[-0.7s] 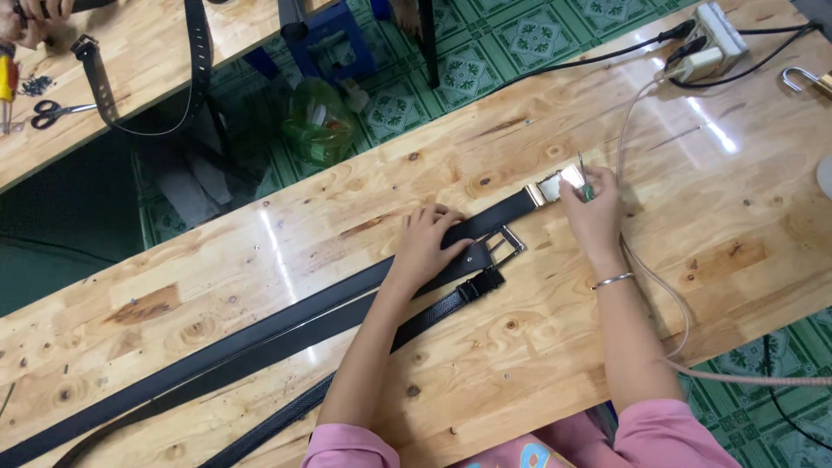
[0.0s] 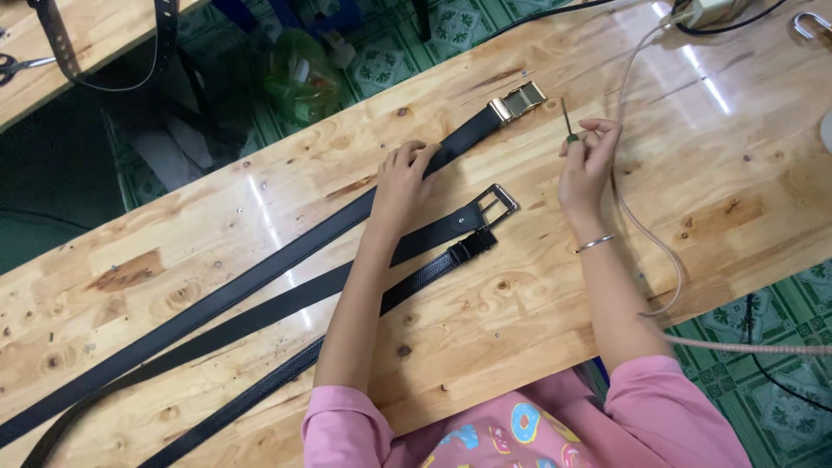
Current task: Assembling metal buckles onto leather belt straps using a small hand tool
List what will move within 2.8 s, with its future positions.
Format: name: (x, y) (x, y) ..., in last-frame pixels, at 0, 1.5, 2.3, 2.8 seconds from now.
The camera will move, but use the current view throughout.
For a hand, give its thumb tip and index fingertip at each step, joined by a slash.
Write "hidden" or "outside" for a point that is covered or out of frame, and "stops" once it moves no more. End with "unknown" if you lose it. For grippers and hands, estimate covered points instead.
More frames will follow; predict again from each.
black belt with pin buckle: (279, 307) (279, 285) (270, 290) (284, 273)
small green-handled screwdriver: (571, 131) (513, 155) (515, 151) (514, 144)
left hand: (439, 173)/(437, 149) (465, 197)/(454, 174) (461, 198)/(448, 177) (459, 189)/(446, 169)
right hand: (578, 140)/(586, 125) (496, 174)/(517, 182) (499, 171)/(518, 179) (489, 163)/(515, 176)

